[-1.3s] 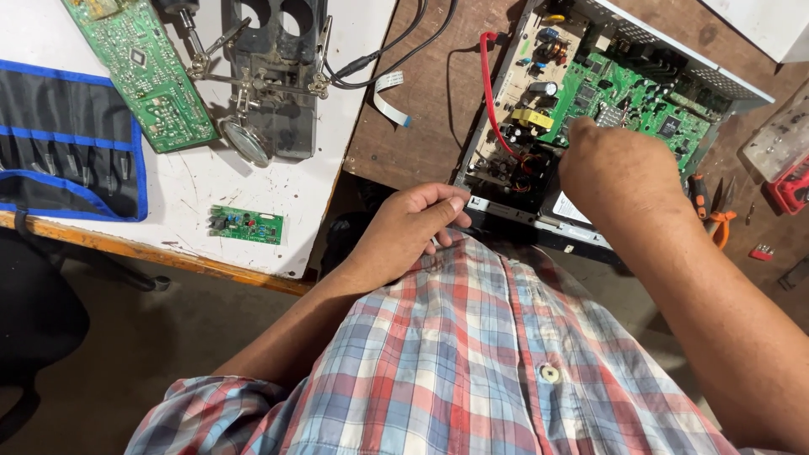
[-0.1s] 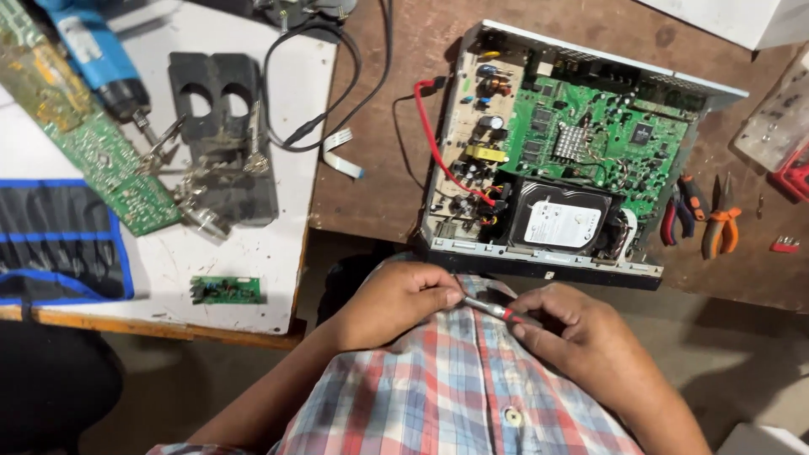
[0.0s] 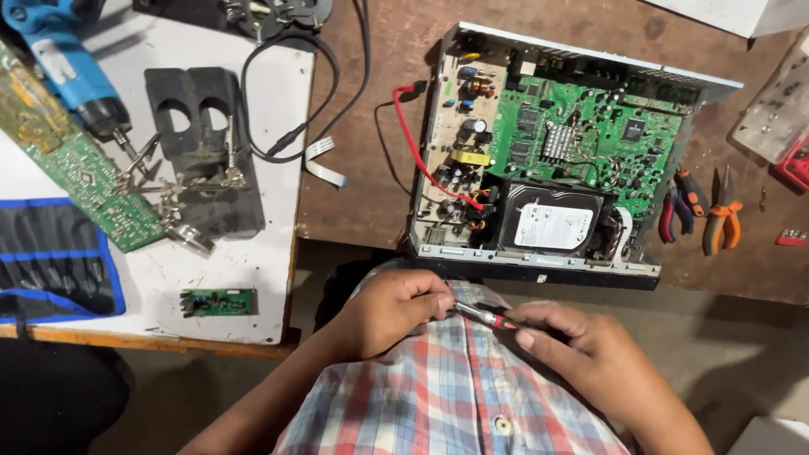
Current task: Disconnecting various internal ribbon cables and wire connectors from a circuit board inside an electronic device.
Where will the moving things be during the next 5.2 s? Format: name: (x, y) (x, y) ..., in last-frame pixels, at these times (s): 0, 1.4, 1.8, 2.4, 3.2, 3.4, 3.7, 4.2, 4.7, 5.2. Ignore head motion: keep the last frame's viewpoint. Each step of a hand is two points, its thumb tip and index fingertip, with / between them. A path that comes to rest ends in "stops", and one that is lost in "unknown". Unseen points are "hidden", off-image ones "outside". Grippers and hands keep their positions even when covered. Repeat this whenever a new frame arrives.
red and black precision screwdriver with silver shaft: (496, 321) (508, 245) (507, 245) (508, 248) (507, 245) (505, 244) (500, 239) (502, 236) (501, 226) (504, 237)
left hand: (448, 297)/(442, 319) (391, 202)/(387, 209) (391, 204)/(386, 214) (391, 203)/(386, 211) (391, 203)/(387, 210) (393, 203)/(388, 210) (396, 206)/(386, 208) (398, 209)/(386, 212) (397, 209)/(386, 219) (384, 177)/(379, 195)
right hand: (523, 339)/(508, 320) (515, 257)/(543, 262) (515, 258)/(540, 259) (514, 257)/(541, 268) (515, 254)/(539, 259) (516, 256)/(535, 255) (519, 262)/(535, 257) (514, 251)/(526, 240) (512, 241)/(518, 226) (511, 246)/(523, 221)

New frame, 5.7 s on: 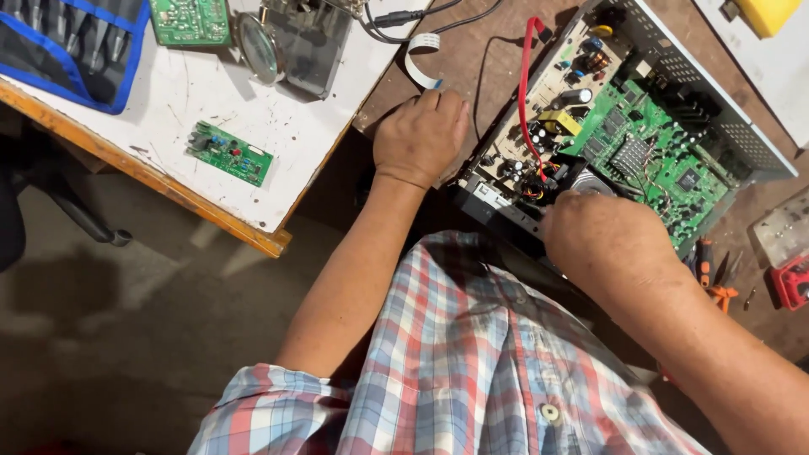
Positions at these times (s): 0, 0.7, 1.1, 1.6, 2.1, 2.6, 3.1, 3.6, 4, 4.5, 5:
red and black precision screwdriver with silver shaft: (547, 212) (545, 208) (540, 208) (581, 221) (592, 283) (611, 323) (648, 328) (665, 300) (646, 301) (655, 297) (662, 297)
left hand: (464, 100)/(450, 110) (463, 98)/(448, 106) (463, 99)/(449, 106) (461, 96)/(446, 110) (452, 107)/(439, 111) (448, 101)/(436, 101) (463, 87)/(442, 80) (469, 87)/(447, 82) (475, 88)/(454, 78) (477, 91)/(456, 83) (478, 90)/(448, 89)
right hand: (568, 228)/(571, 227) (555, 210)/(572, 204) (592, 229)/(570, 216) (610, 220)/(607, 232) (611, 292)/(596, 296) (621, 349)/(609, 322) (663, 358)/(646, 333) (664, 321)/(669, 304) (636, 319)/(655, 307) (653, 318)/(660, 303) (661, 318)/(668, 303)

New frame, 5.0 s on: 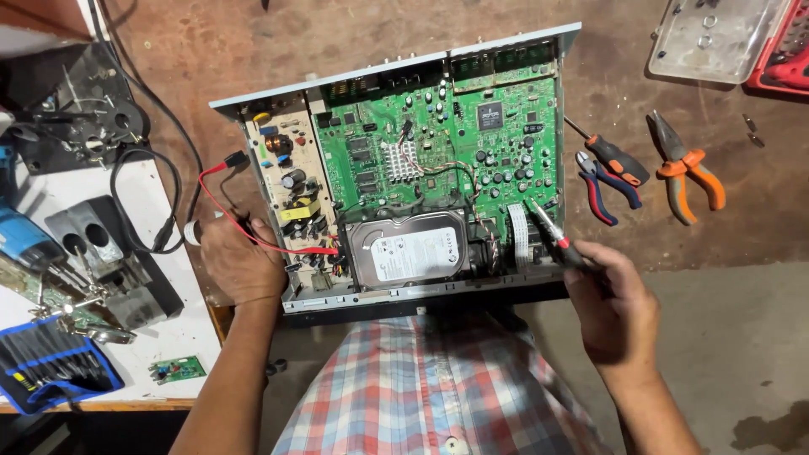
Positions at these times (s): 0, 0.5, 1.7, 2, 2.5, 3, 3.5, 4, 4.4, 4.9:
red and black precision screwdriver with silver shaft: (566, 248) (533, 275) (524, 274) (525, 273) (523, 273) (528, 269) (533, 265) (523, 262) (530, 250) (540, 231)
left hand: (250, 221)/(238, 233) (252, 220)/(242, 235) (251, 220)/(243, 228) (253, 220)/(242, 229) (251, 221)/(241, 226) (256, 219)/(241, 213) (258, 222)/(247, 215) (258, 227)/(250, 221) (242, 253)/(247, 241) (515, 301)/(506, 288)
right hand: (574, 276)/(580, 248) (545, 299)/(552, 288) (531, 291)/(553, 298) (532, 289)/(555, 295) (530, 289)/(554, 296) (538, 293)/(538, 287) (534, 265)/(569, 294) (519, 272)/(546, 284) (538, 294)/(532, 270) (544, 259)/(563, 201)

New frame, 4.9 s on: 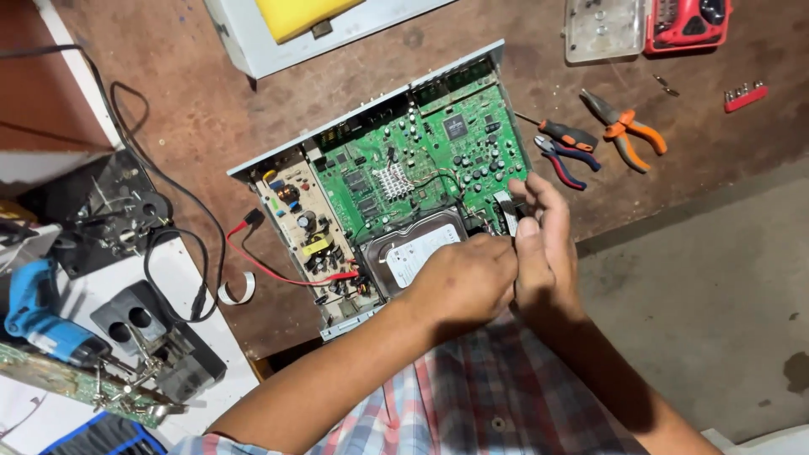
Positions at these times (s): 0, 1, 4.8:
red and black precision screwdriver with silver shaft: (522, 210) hidden (532, 244)
left hand: (521, 275)/(510, 268) (518, 282)/(514, 283) (547, 253)/(530, 278)

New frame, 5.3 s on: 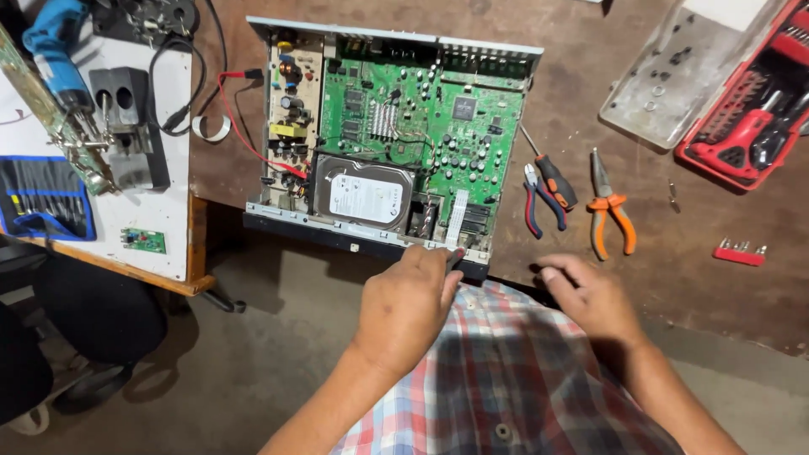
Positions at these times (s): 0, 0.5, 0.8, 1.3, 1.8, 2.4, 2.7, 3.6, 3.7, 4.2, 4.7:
red and black precision screwdriver with silver shaft: (455, 258) (448, 240) (435, 231) (447, 234) (458, 191) (491, 115) (493, 116) (500, 109) hidden hidden hidden
left hand: (462, 277)/(445, 258) (443, 269)/(434, 254) (440, 261)/(426, 245) (444, 268)/(438, 251) (453, 217)/(444, 204) (488, 137)/(480, 124) (485, 139)/(480, 126) (478, 127)/(481, 126) (480, 118)/(484, 124) (509, 123)/(514, 133) (491, 108)/(504, 78)
right hand: (542, 273)/(534, 261) (542, 255)/(531, 251) (542, 252)/(533, 249) (542, 250)/(533, 249) (537, 248)/(529, 249) (539, 250)/(530, 250) (538, 247)/(529, 247) stops

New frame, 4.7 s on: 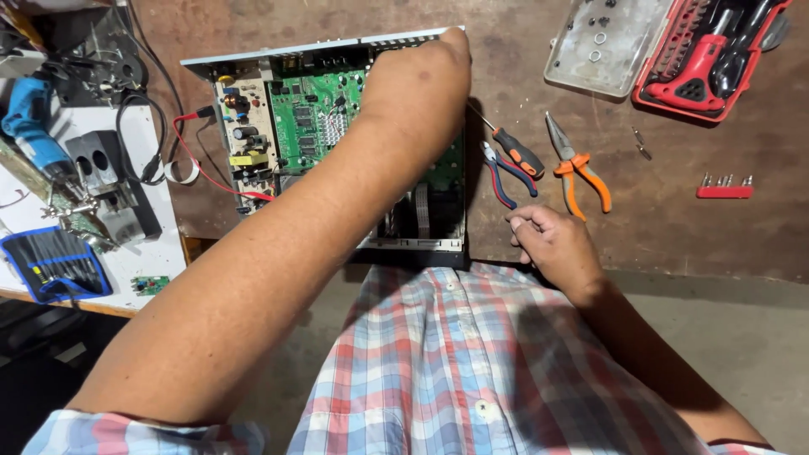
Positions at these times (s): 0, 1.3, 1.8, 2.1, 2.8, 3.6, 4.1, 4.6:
red and black precision screwdriver with silver shaft: hidden hidden hidden hidden hidden (489, 60) (456, 156) (379, 228)
left hand: (441, 95)/(445, 63) (459, 66)/(442, 74) (411, 128)/(398, 129) (409, 158)/(393, 156) (416, 191)/(393, 188) (457, 74)/(412, 75) (388, 187)/(396, 167) (334, 212)/(331, 217)
right hand: (516, 223)/(508, 220) (454, 104)/(448, 88) (515, 166)/(512, 154) (525, 179)/(524, 169) (537, 182)/(538, 174) (474, 85)/(477, 75) (441, 159)/(459, 144) (400, 233)/(407, 260)

